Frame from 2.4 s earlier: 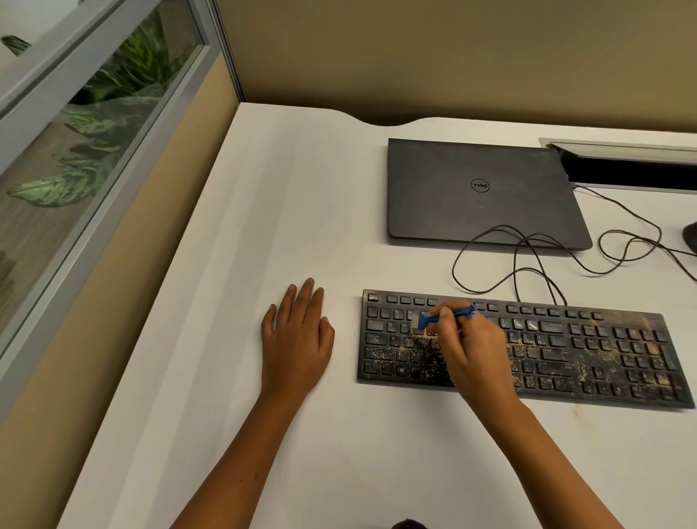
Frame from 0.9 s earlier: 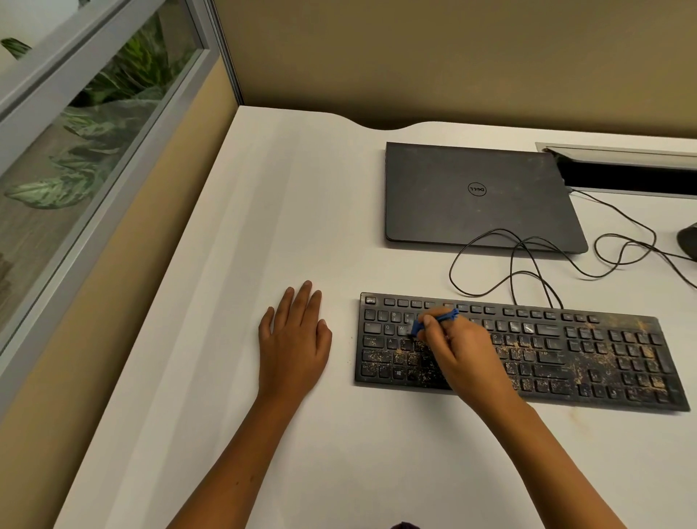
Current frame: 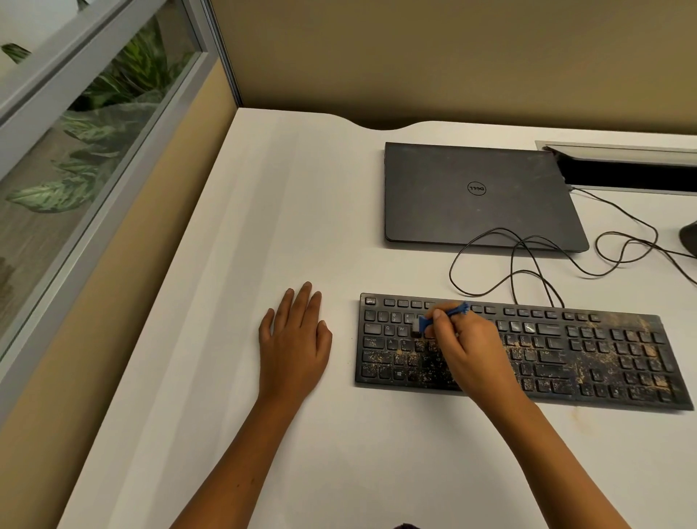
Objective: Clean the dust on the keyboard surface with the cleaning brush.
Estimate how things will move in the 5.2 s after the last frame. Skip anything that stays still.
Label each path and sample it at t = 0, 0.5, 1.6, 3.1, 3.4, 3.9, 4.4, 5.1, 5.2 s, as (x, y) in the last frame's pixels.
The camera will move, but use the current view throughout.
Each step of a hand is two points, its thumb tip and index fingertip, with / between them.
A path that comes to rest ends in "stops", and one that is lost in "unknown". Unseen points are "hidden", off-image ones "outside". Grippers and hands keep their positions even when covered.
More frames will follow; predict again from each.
small blue cleaning brush: (440, 316) (429, 327) (450, 324) (462, 319) (467, 325) (460, 323) (466, 325) (466, 327) (467, 320)
right hand: (434, 311)/(424, 329) (430, 319)/(423, 342) (449, 312)/(441, 335) (460, 313)/(446, 337) (467, 314)/(456, 339) (459, 317)/(450, 339) (467, 312)/(458, 332) (464, 316)/(461, 342) (462, 316)/(456, 339)

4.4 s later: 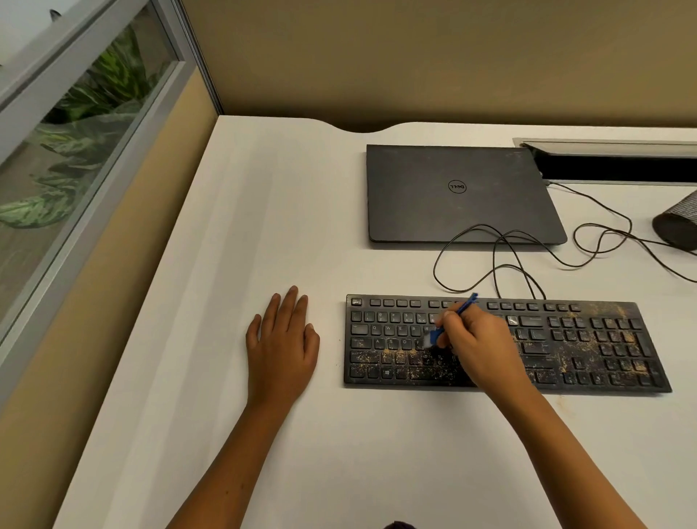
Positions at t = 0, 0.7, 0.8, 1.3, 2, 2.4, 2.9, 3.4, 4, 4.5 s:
small blue cleaning brush: (450, 321) (450, 323) (450, 316) (452, 325) (460, 319) (459, 324) (465, 315) (460, 326) (481, 320) (472, 323)
right hand: (451, 308)/(443, 328) (447, 312)/(446, 338) (445, 313)/(441, 335) (452, 317)/(445, 338) (458, 314)/(447, 335) (459, 315)/(447, 332) (464, 309)/(450, 329) (460, 317)/(450, 339) (478, 310)/(467, 331) (467, 317)/(465, 340)

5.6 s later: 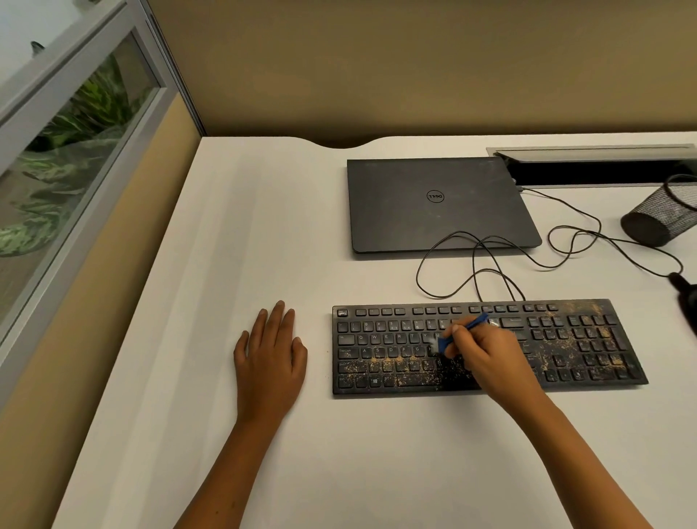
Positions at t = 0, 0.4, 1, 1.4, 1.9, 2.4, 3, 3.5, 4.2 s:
small blue cleaning brush: (460, 332) (473, 326) (472, 326) (466, 329) (483, 319) (469, 320) (485, 319) (497, 317) (498, 317)
right hand: (460, 322)/(445, 339) (472, 318)/(457, 335) (471, 322)/(460, 343) (463, 320)/(457, 339) (479, 310)/(465, 326) (465, 316)/(453, 334) (480, 315)/(464, 334) (492, 312)/(475, 330) (491, 311)/(475, 326)

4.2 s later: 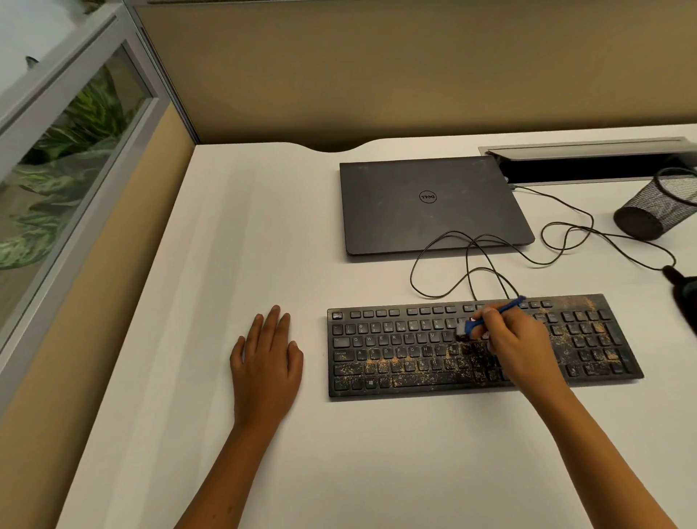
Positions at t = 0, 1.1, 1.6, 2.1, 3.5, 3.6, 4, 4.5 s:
small blue cleaning brush: (490, 315) (482, 319) (503, 319) (493, 325) (494, 329) (496, 325) (504, 317) (515, 317)
right hand: (483, 309)/(468, 325) (479, 315)/(465, 328) (496, 313)/(481, 334) (488, 316)/(477, 336) (489, 321)/(479, 341) (492, 316)/(480, 336) (495, 310)/(481, 327) (515, 309)/(498, 324)

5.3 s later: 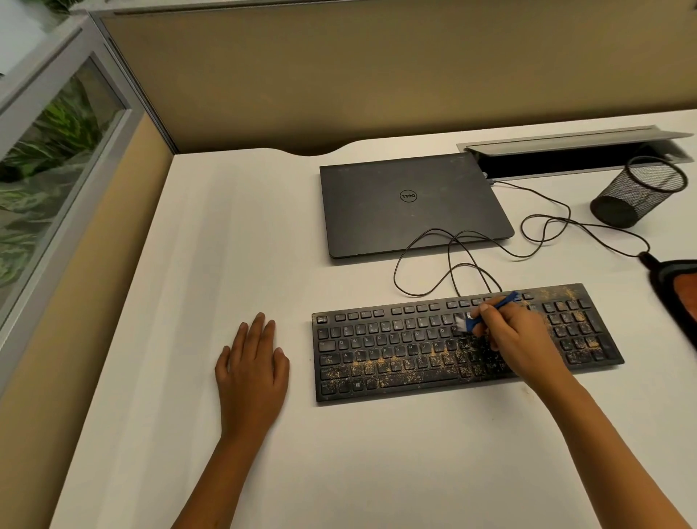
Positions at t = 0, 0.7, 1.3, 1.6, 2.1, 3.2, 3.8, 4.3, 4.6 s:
small blue cleaning brush: (487, 312) (489, 313) (497, 313) (502, 312) (496, 315) stops
right hand: (483, 305)/(471, 322) (485, 306)/(474, 327) (490, 308)/(476, 324) (498, 304)/(486, 321) (492, 306)/(484, 325) (491, 308)/(484, 327) (495, 308)/(486, 325) (491, 311)/(483, 331) (490, 312)/(482, 332)

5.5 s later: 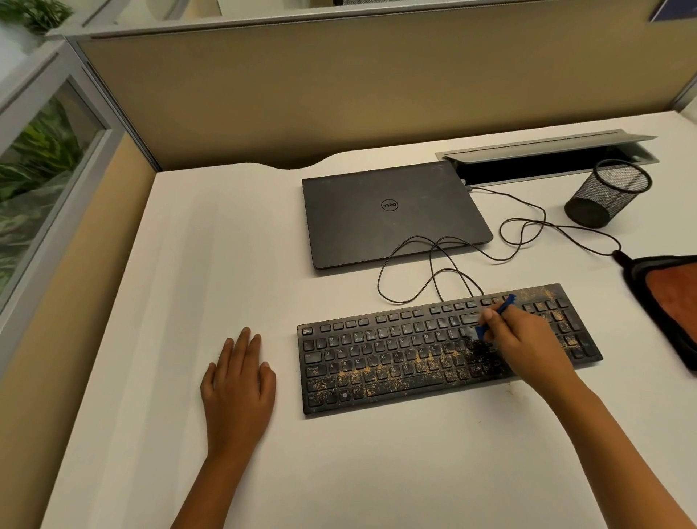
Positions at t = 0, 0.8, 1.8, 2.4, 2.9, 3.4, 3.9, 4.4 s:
small blue cleaning brush: (492, 317) (497, 315) (512, 315) (510, 317) (516, 310) (345, 336) (330, 354) (409, 342)
right hand: (488, 308)/(482, 326) (488, 306)/(484, 322) (509, 305)/(500, 320) (507, 312)/(497, 325) (509, 302)/(501, 316) (338, 344)/(331, 334) (328, 357)/(318, 351) (414, 347)/(402, 339)

